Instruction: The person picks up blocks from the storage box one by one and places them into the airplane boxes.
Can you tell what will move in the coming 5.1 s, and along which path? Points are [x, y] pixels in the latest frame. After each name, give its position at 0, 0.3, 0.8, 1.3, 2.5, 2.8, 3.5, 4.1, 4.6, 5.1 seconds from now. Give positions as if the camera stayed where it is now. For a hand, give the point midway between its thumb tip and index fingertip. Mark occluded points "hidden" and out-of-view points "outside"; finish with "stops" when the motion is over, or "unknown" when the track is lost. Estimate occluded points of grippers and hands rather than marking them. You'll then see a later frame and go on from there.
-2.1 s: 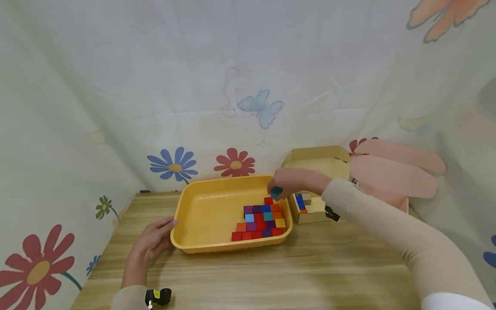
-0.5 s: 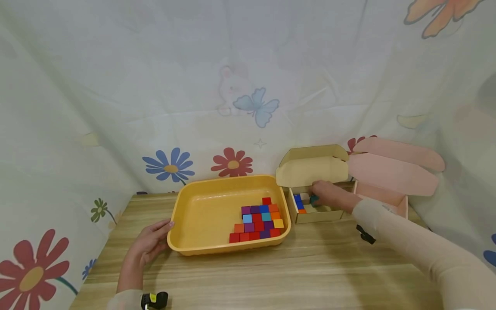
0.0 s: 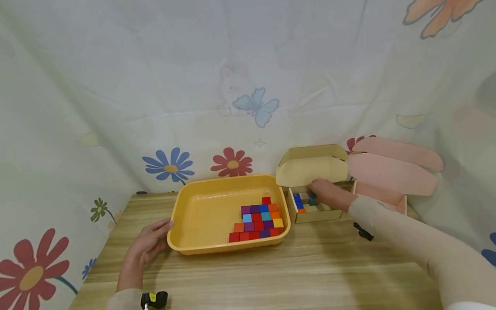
red block: [266, 201] [266, 201] [266, 201] [266, 201] [266, 201] [266, 201] [264, 199] [273, 198] [312, 191] [324, 195]
right hand: [306, 199] [307, 196] [304, 194] [276, 191] [253, 196] [256, 197] [252, 193] [263, 194] [300, 187] [313, 189]

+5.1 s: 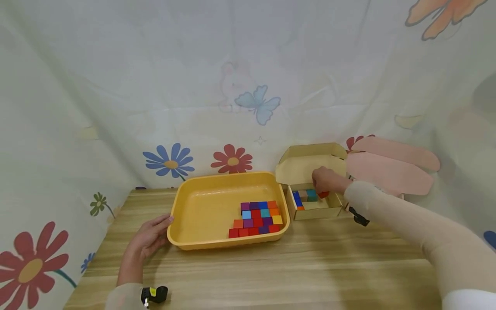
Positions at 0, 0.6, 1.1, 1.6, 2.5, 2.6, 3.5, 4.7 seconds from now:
purple block: [245, 206] [245, 206] [245, 206] [245, 206] [245, 206] [245, 206] [246, 209] [255, 198]

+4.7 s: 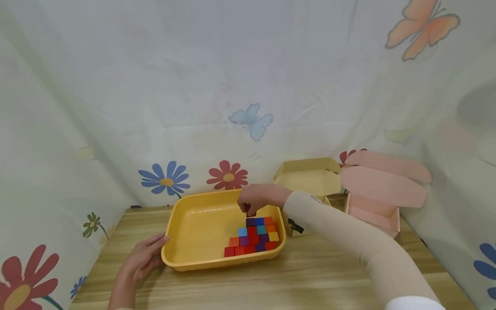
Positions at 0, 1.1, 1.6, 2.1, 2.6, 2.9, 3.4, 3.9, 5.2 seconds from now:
purple block: [250, 213] [303, 213] stops
right hand: [243, 214] [300, 215] [297, 219] [291, 217] [287, 211] [268, 207] [244, 213] [239, 219] [241, 221]

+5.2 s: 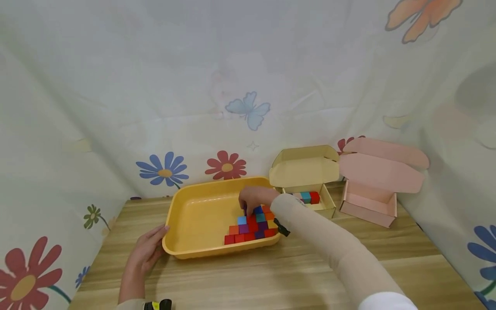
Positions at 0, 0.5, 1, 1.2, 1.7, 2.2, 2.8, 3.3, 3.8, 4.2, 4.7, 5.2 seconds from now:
dark purple block: [250, 212] [249, 201] [295, 189] [308, 193] [307, 200] stops
right hand: [240, 211] [243, 201] [288, 195] [301, 195] [301, 203] [299, 201] [295, 199] [267, 198] [233, 217] [222, 239] [230, 241] [232, 241]

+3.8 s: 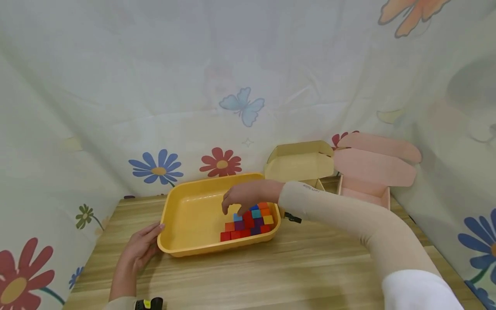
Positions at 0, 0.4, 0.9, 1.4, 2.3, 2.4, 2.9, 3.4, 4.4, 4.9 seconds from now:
red block: [226, 236] [226, 236] [225, 237] [225, 236] [229, 218] [235, 212] [283, 194] [298, 193] [311, 194] [311, 199]
right hand: [229, 215] [217, 236] [226, 238] [227, 238] [227, 223] [233, 217] [279, 198] [294, 195] [307, 194] [302, 195]

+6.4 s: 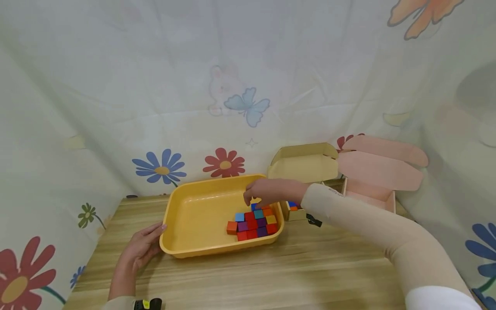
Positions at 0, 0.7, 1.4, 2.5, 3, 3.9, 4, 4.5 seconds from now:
orange block: [232, 227] [232, 227] [232, 229] [242, 209] [290, 195] [300, 202] [300, 201] [296, 204]
right hand: [248, 207] [227, 224] [230, 227] [237, 212] [285, 202] [296, 206] [295, 205] [292, 207]

